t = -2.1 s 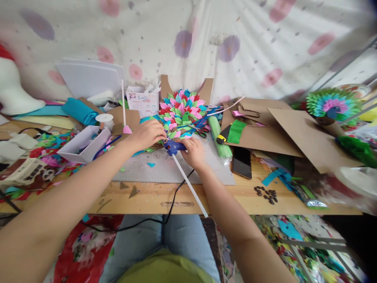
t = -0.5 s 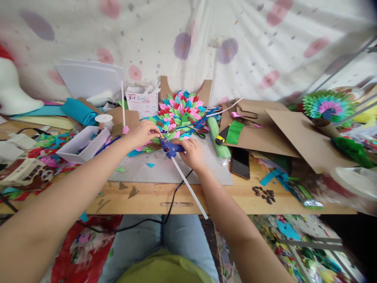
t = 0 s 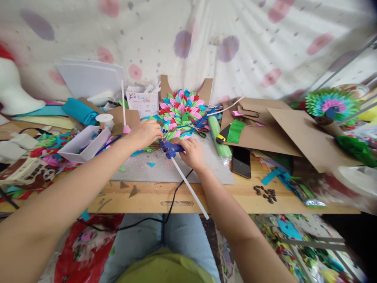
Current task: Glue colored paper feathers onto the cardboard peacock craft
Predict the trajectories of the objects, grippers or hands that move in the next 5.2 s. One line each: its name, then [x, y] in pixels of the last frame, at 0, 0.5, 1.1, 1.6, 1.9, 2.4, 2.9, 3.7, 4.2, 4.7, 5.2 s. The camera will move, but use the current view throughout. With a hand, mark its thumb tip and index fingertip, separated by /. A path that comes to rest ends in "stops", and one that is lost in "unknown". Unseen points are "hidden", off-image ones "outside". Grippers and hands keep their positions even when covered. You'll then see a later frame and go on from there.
blue hot glue gun: [171, 148] [171, 149] [170, 150] [169, 150] [169, 150] [171, 147] [172, 146] [172, 148] [172, 145] [183, 135] [181, 134]
small green paper feather: hidden hidden hidden hidden hidden hidden hidden hidden [164, 128] [160, 128] [168, 135]
left hand: [161, 136]/[161, 139] [160, 139]/[160, 141] [158, 139]/[159, 141] [158, 140]/[158, 141] [159, 141]/[158, 143] [158, 136]/[156, 137] [160, 131]/[159, 131] [161, 138]/[161, 140] [165, 131]/[164, 131] [160, 130]/[158, 131] [169, 135]/[169, 136]
right hand: [181, 149]/[175, 145] [181, 150]/[175, 146] [180, 150]/[173, 147] [180, 150]/[173, 147] [179, 150]/[173, 147] [181, 147]/[177, 144] [182, 147]/[177, 143] [181, 147]/[176, 145] [182, 146]/[179, 143] stops

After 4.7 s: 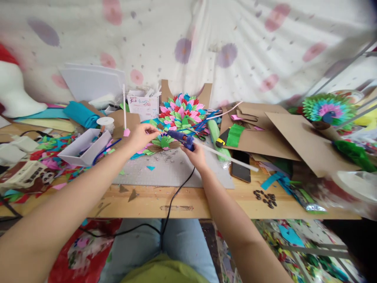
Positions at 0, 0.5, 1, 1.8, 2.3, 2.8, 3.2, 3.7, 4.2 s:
blue hot glue gun: [183, 139] [181, 138] [181, 139] [183, 139] [192, 135] stops
small green paper feather: [160, 132] [168, 139] [169, 139] [168, 133] [162, 139] stops
left hand: [160, 134]/[158, 134] [169, 139]/[169, 140] [171, 139]/[171, 139] [169, 131]/[167, 132] [162, 139]/[159, 139] [155, 139]/[152, 138] [142, 137]/[133, 133] [142, 147]/[140, 138] [137, 139]/[134, 138]

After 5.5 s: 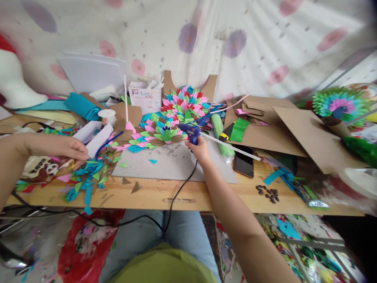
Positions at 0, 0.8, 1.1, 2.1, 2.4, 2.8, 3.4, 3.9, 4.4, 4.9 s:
blue hot glue gun: [191, 131] [193, 130] [195, 130] [197, 127] [204, 127] [217, 126] [212, 126] [206, 128] [203, 130] [207, 128]
cardboard piece covered in colored paper feathers: [163, 134] [163, 134] [163, 134] [163, 134] [163, 134] [163, 134] [163, 134] [165, 132] [170, 133] [174, 133]
left hand: [80, 115]/[88, 125] [143, 149]/[137, 147] [168, 153]/[169, 145] [170, 144]/[165, 145] [169, 147]/[166, 147] [166, 145]/[163, 143] [160, 138]/[159, 137] [148, 139]/[147, 136] [152, 143]/[153, 141] [169, 134]/[166, 138]
right hand: [186, 142]/[189, 140] [186, 140]/[191, 139] [189, 139]/[193, 138] [190, 138]/[194, 137] [197, 134]/[200, 134] [209, 131]/[211, 131] [204, 133]/[208, 134] [198, 136]/[202, 136] [196, 136]/[200, 137] [199, 134]/[202, 136]

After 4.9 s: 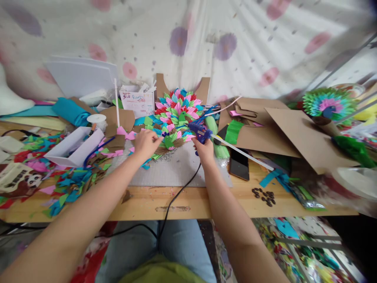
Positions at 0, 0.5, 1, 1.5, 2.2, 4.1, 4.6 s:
blue hot glue gun: [201, 131] [203, 130] [202, 131] [164, 147] [148, 151] [148, 153] [155, 150]
cardboard piece covered in colored paper feathers: [167, 138] [175, 131] [170, 137] [155, 140] stops
left hand: [162, 138]/[159, 142] [176, 137]/[179, 137] [169, 131]/[168, 127] [129, 144]/[126, 144] [128, 142]/[128, 142] [125, 151]/[123, 152] [131, 162]/[127, 164]
right hand: [193, 138]/[196, 139] [195, 137]/[198, 138] [193, 137]/[196, 138] [162, 154]/[166, 156] [144, 160]/[152, 159] [145, 162]/[151, 156] [151, 157]/[159, 160]

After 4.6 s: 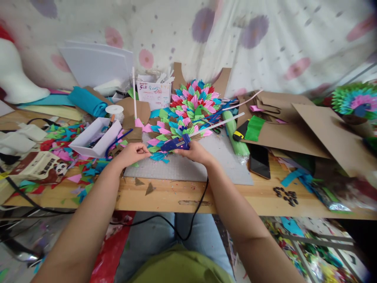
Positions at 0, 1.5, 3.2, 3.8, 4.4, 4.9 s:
blue hot glue gun: [176, 144] [198, 126] [167, 143] stops
left hand: [151, 155]/[147, 156] [149, 144]/[148, 143] [145, 143]/[143, 141] stops
right hand: [173, 151]/[180, 153] [193, 128]/[193, 137] [162, 150]/[168, 145] stops

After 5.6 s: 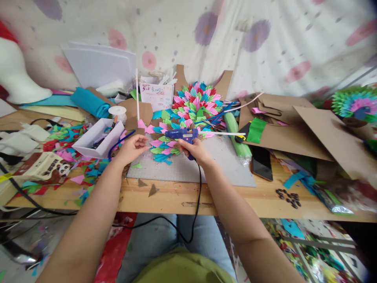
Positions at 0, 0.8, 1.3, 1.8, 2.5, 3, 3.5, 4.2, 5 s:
blue hot glue gun: [184, 135] [187, 134] [191, 132] [193, 131] [202, 127] [203, 126] [185, 130] [165, 135] [164, 136]
left hand: [150, 148]/[147, 141] [152, 153]/[149, 143] [152, 151]/[151, 143] [151, 151]/[152, 144] [163, 134]/[163, 129] [171, 136]/[173, 131] [154, 132]/[150, 126] [146, 136]/[144, 130] [144, 135]/[143, 131]
right hand: [177, 140]/[182, 149] [182, 137]/[184, 147] [186, 136]/[187, 145] [189, 134]/[189, 144] [197, 129]/[196, 138] [197, 128]/[196, 138] unknown

